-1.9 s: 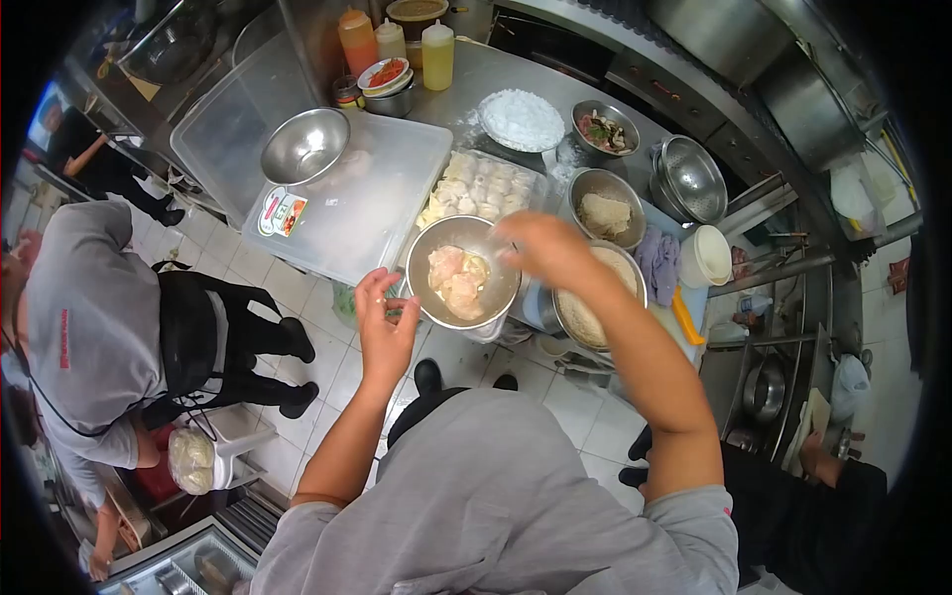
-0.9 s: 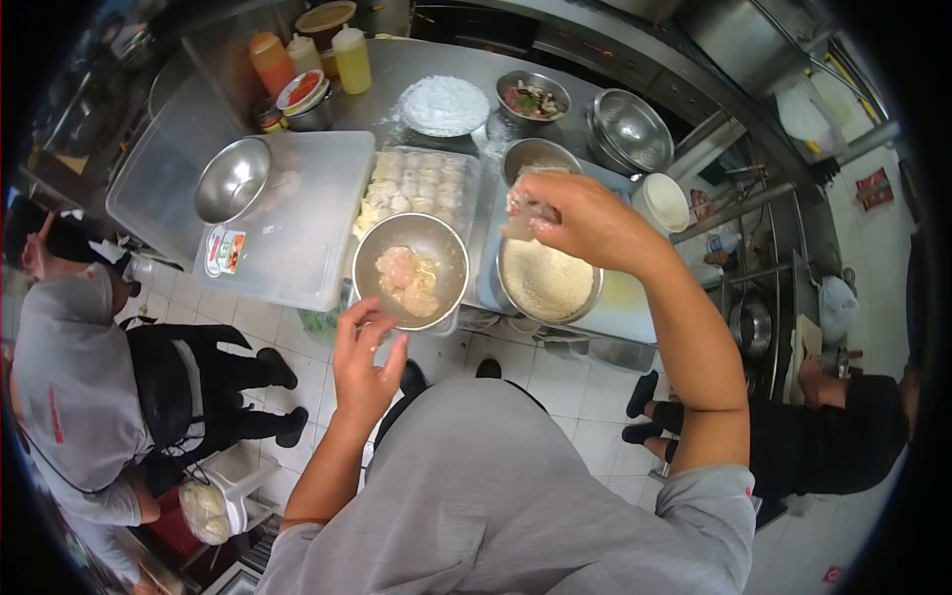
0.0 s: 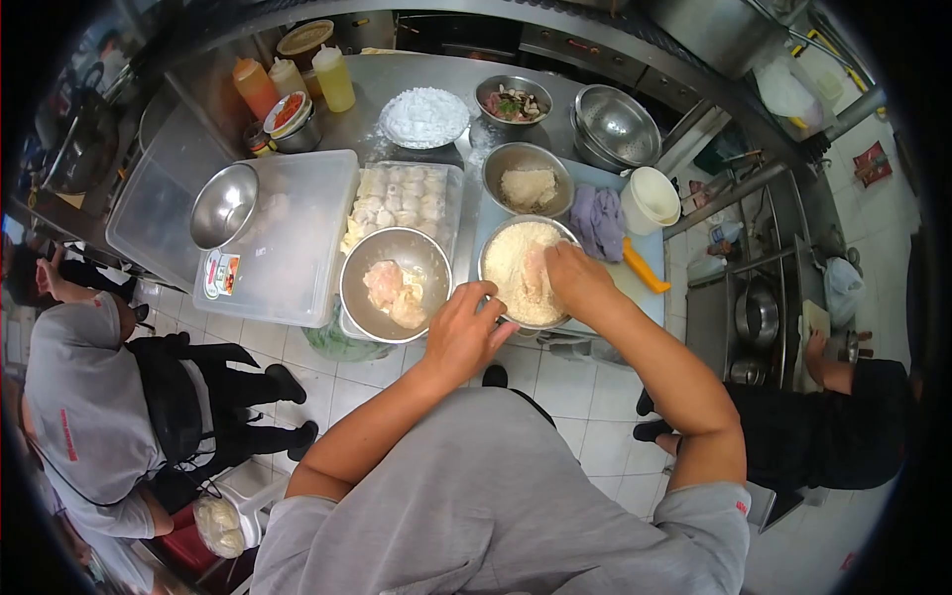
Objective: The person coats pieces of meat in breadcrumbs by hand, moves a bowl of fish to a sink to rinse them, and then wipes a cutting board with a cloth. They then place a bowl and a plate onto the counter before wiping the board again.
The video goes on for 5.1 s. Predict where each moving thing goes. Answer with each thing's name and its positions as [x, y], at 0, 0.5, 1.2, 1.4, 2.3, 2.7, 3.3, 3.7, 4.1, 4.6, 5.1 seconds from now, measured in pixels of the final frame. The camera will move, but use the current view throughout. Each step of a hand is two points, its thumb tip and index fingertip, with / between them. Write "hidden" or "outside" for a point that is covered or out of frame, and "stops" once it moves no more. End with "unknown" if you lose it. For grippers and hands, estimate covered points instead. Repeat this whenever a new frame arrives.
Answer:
meat fillet: [535, 274] [542, 281] [534, 271] [543, 262] [538, 283] [544, 278] [537, 281] [531, 282] [549, 274] [547, 278] [537, 174]
left hand: [510, 330]/[501, 313] [514, 326]/[501, 309] [512, 327]/[501, 310] [512, 328]/[501, 308] [512, 327]/[500, 308] [509, 328]/[498, 307] [511, 326]/[496, 307] [510, 326]/[495, 307] [484, 338]/[473, 322] [338, 334]/[334, 329] [345, 329]/[335, 319]
right hand: [559, 278]/[551, 256] [550, 291]/[554, 264] [533, 252]/[539, 256] [535, 239]/[540, 243] [537, 291]/[542, 264] [552, 255]/[547, 237] [527, 271]/[535, 276] [518, 280]/[524, 282] [556, 258]/[560, 243] [552, 277]/[557, 256] [556, 158]/[564, 141]

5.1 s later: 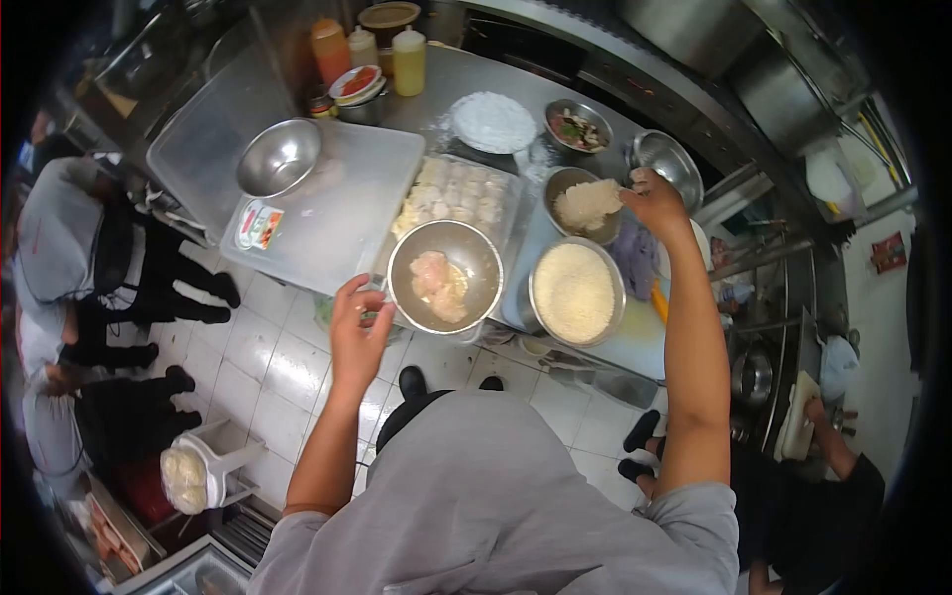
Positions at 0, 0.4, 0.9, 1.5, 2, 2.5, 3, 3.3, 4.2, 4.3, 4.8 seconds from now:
meat fillet: [428, 271] [427, 271] [434, 259] [577, 287] [575, 305] [587, 290] [613, 294] [580, 298] [574, 306] [573, 306] [589, 307]
left hand: [390, 309]/[382, 297] [406, 309]/[393, 287] [408, 311]/[397, 293] [444, 334]/[441, 319] [534, 337]/[543, 317] [548, 330]/[554, 325] [544, 328]/[554, 318] [552, 341]/[556, 325] stops
right hand: [620, 192]/[628, 178] [438, 274]/[436, 257] [439, 275]/[438, 241] [576, 302]/[580, 274] [579, 315]/[586, 297] [594, 288]/[599, 272] [631, 296]/[627, 278] [592, 288]/[590, 264] [592, 319]/[601, 290] [592, 318]/[601, 291] [596, 287]/[594, 294]

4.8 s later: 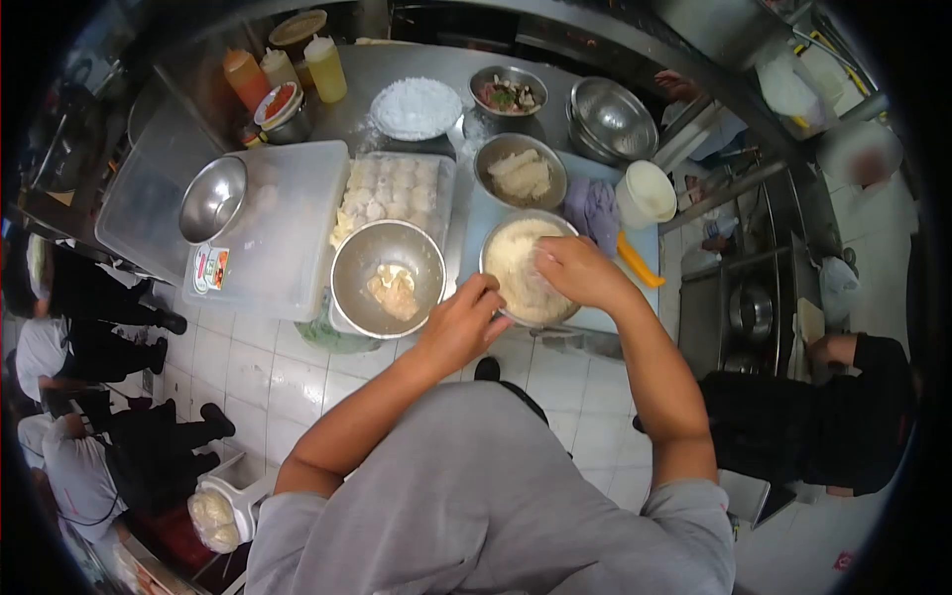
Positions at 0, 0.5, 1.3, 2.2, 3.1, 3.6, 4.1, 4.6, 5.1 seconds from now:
meat fillet: [538, 280] [536, 274] [545, 270] [542, 276] [536, 274] [538, 275] [547, 277] [552, 250] [520, 174]
left hand: [506, 319]/[497, 304] [506, 322]/[497, 305] [504, 322]/[493, 304] [506, 330]/[495, 313] [507, 329]/[495, 308] [510, 327]/[500, 308] [496, 334]/[489, 307] [396, 346]/[389, 326] [336, 319]/[323, 304]
right hand: [538, 259]/[539, 265] [530, 236]/[533, 244] [541, 296]/[539, 267] [537, 245]/[541, 250] [524, 248]/[531, 253] [519, 278]/[526, 284] [542, 252]/[541, 229] [580, 245]/[582, 227] [531, 155]/[542, 140]

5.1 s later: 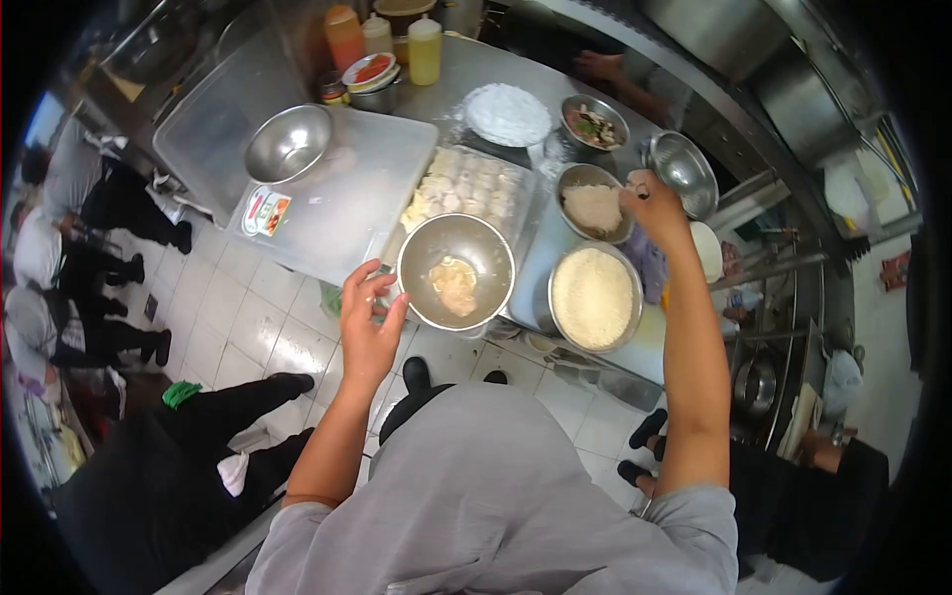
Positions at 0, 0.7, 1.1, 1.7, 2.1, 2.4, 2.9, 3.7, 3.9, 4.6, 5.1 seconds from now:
meat fillet: [455, 292] [449, 283] [519, 249] [604, 303] [603, 292] [620, 289] [609, 294] [595, 307] [599, 302] stops
left hand: [403, 298]/[394, 279] [420, 293]/[411, 276] [415, 296]/[405, 278] [413, 299]/[405, 280] [417, 305]/[412, 286] [427, 321]/[426, 303] [547, 358]/[554, 338] [572, 351]/[575, 337] [567, 347]/[569, 333] stops
right hand: [617, 193]/[628, 181] [458, 301]/[452, 277] [521, 250]/[511, 232] [606, 314]/[615, 299] [613, 292]/[620, 276] [635, 291]/[640, 279] [629, 285]/[628, 279] [598, 295]/[602, 276] [608, 286]/[617, 265] [614, 310]/[622, 284] [619, 299]/[621, 297]

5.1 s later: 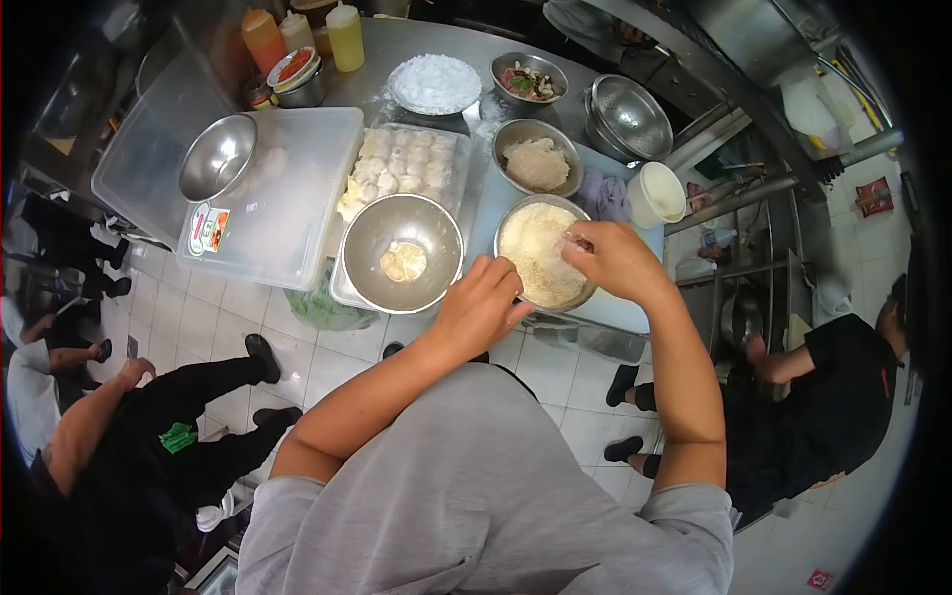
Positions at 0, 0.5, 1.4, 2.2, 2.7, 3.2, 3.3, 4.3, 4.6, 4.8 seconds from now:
right hand: [570, 250]/[574, 248] [547, 245]/[548, 252] [577, 247]/[577, 245] [588, 267]/[582, 247] [542, 255]/[547, 258] [539, 267]/[543, 272] [542, 265]/[544, 271] [559, 243]/[564, 226] [560, 251]/[566, 231] [585, 250]/[589, 228]

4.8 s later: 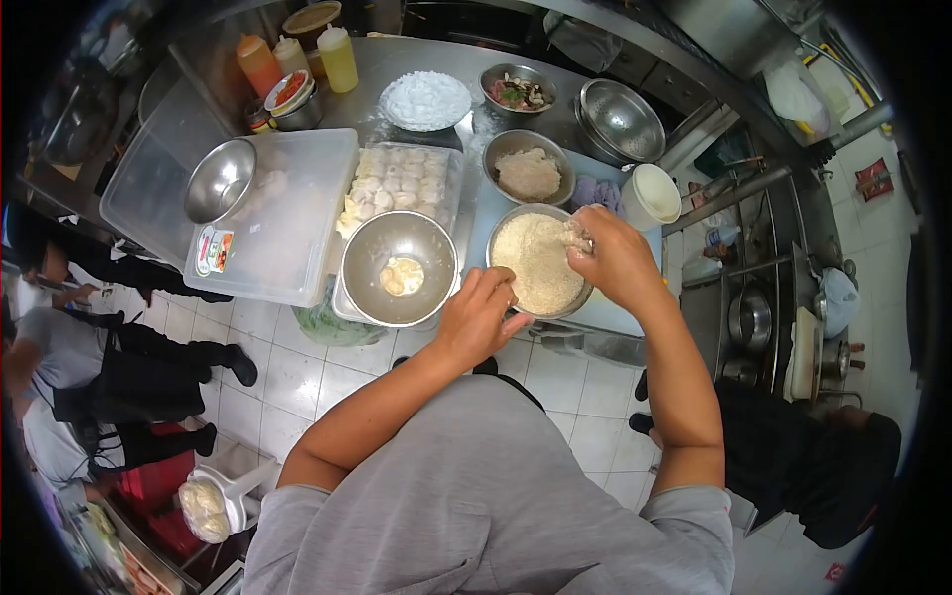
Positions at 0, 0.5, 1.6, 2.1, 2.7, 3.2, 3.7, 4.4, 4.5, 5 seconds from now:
meat fillet: [550, 253] [548, 275] [548, 270] [548, 272] [531, 170] [519, 94] [475, 72] [422, 51] stops
small steel bowl of breaded fillets: [530, 168] [530, 168] [530, 168] [530, 168] [526, 169] [517, 91] [473, 69] [421, 48] stops
left hand: [525, 320]/[512, 302] [526, 321]/[513, 305] [524, 319]/[510, 301] [519, 309]/[508, 292] [490, 168]/[479, 165] [474, 88]/[468, 90] [414, 30]/[414, 34] [331, 210]/[318, 193] [348, 302]/[329, 269] [389, 332]/[372, 313]
right hand: [573, 256]/[577, 234] [538, 248]/[542, 253] [557, 243]/[561, 229] [567, 256]/[572, 237] [558, 163]/[566, 157] [650, 238]/[645, 229] [637, 307]/[636, 301] [599, 320]/[602, 277] [587, 323]/[593, 284] [592, 290]/[599, 266]

